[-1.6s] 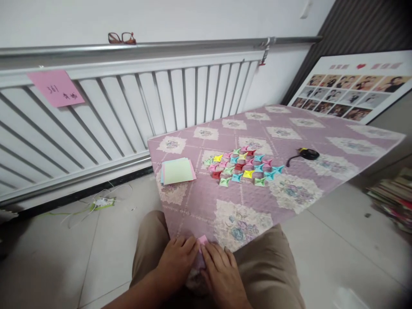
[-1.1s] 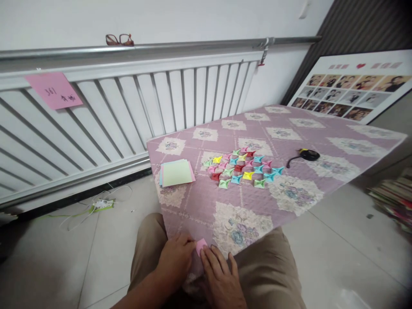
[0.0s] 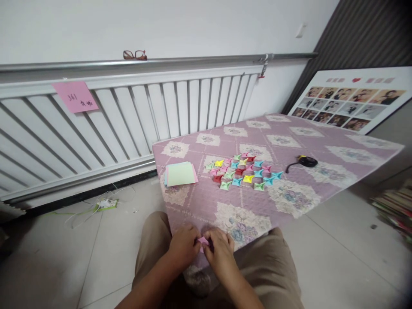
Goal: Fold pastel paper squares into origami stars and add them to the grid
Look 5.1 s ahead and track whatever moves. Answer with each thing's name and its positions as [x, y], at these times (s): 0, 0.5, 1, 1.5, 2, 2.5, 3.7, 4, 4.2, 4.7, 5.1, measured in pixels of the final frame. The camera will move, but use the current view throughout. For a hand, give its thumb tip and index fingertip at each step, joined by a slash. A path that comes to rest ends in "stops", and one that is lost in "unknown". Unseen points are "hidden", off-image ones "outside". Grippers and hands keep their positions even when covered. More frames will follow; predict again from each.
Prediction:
left hand: [198, 242]/[200, 241] [199, 238]/[200, 242] [200, 245]/[200, 251] [199, 246]/[201, 252] [198, 245]/[197, 251] [199, 240]/[196, 248] [201, 246]/[201, 248] [201, 248]/[203, 248] [201, 254]/[205, 249] [198, 262]/[204, 248] [194, 263]/[199, 248]
right hand: [208, 244]/[204, 239] [212, 238]/[208, 242] [207, 246]/[204, 249] [207, 246]/[206, 250] [207, 241]/[209, 249] [207, 238]/[209, 248] [207, 239]/[211, 247] [212, 248]/[205, 242] [210, 257]/[202, 245] [201, 263]/[201, 244] [201, 266]/[202, 245]

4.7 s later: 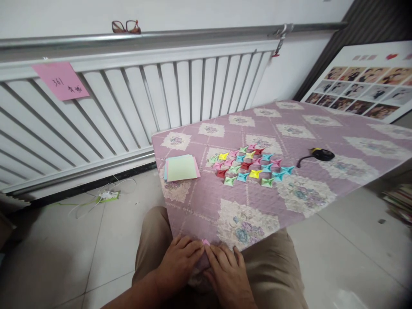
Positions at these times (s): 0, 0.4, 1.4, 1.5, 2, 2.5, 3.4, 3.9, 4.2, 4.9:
pink origami paper star: [205, 243] [204, 246] [204, 244] [205, 248] [207, 249] [211, 248] [211, 250] [207, 248] [207, 248] [209, 243]
left hand: [200, 262]/[206, 248] [195, 264]/[201, 247] [188, 257]/[201, 248] [188, 256]/[200, 249] [203, 247]/[205, 249] [204, 243]/[204, 249] [200, 243]/[201, 247] [198, 245]/[203, 250] [199, 249]/[206, 252] [194, 242]/[199, 243]
right hand: [203, 264]/[203, 245] [202, 266]/[204, 246] [214, 247]/[210, 243] [212, 244]/[208, 245] [211, 249]/[210, 252] [216, 246]/[217, 255] [218, 245]/[219, 255] [216, 249]/[213, 256] [218, 250]/[214, 255] [221, 244]/[223, 252]

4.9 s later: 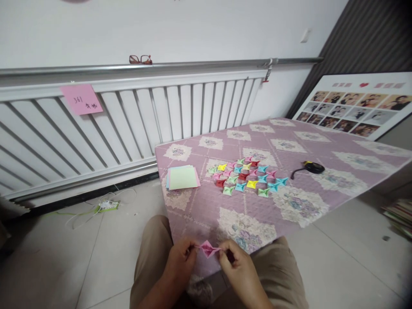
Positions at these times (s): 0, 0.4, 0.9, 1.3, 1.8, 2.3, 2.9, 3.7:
pink origami paper star: [208, 249] [209, 251] [209, 251] [208, 251] [206, 251] [205, 250] [212, 248] [251, 200]
left hand: [194, 248]/[199, 249] [196, 251]/[201, 253] [200, 250]/[201, 255] [199, 248]/[199, 251] [198, 250]/[202, 251] [197, 252]/[203, 252] [200, 248]/[204, 252] [243, 199]/[244, 201]
right hand: [220, 249]/[221, 257] [219, 252]/[218, 255] [217, 252]/[215, 258] [217, 251]/[218, 258] [211, 253]/[207, 252] [211, 244]/[204, 244] [231, 234]/[226, 226] [261, 212]/[255, 211]

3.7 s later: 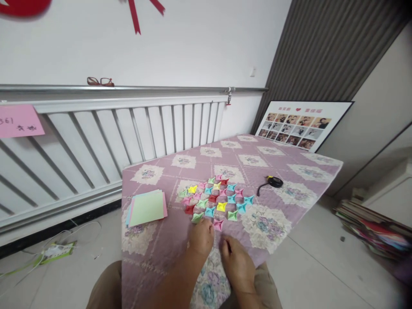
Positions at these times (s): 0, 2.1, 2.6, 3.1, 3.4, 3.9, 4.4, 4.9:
light green paper square: [147, 208] [149, 204] [149, 204] [139, 194] [151, 225] [167, 262] [162, 268] [165, 272]
left hand: [209, 226]/[211, 228] [147, 216]/[150, 214] [144, 208]/[143, 212] [133, 202]/[135, 203] [142, 226]/[147, 223] [159, 261]/[159, 258] [163, 285]/[164, 275] [134, 302]/[146, 277]

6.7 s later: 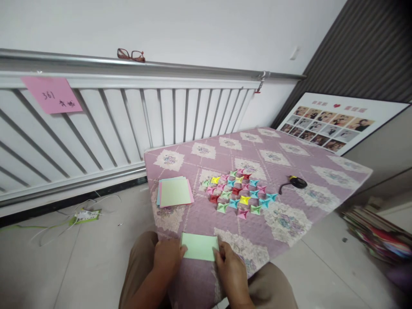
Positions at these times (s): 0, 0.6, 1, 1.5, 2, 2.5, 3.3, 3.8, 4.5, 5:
left hand: [183, 244]/[178, 250] [183, 245]/[178, 249] [183, 244]/[178, 248] [184, 244]/[178, 248] [191, 252]/[195, 247] [197, 263]/[199, 258] [178, 261]/[185, 259] unknown
right hand: [218, 249]/[217, 245] [218, 249]/[217, 248] [218, 250]/[217, 249] [219, 250]/[218, 249] [219, 250]/[218, 250] [205, 267]/[198, 256] unknown

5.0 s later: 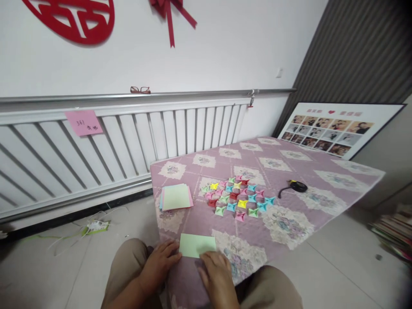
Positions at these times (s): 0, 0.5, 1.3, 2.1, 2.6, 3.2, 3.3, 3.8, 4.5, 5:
light green paper square: [198, 246] [196, 247] [192, 231] [199, 224] [194, 223] [193, 224] stops
left hand: [172, 258]/[181, 255] [188, 228]/[193, 228] [178, 220]/[189, 215] [190, 228]/[199, 227] [190, 221]/[195, 221] [190, 218]/[189, 223] [190, 219]/[188, 223] [188, 217]/[188, 220] stops
right hand: [205, 266]/[200, 257] [198, 254]/[197, 256] [201, 239]/[197, 237] [199, 232]/[200, 229] [197, 226]/[197, 234] [195, 221]/[198, 233] [196, 220]/[198, 232] [194, 218]/[197, 230] [196, 220]/[198, 231] [196, 221]/[199, 232]

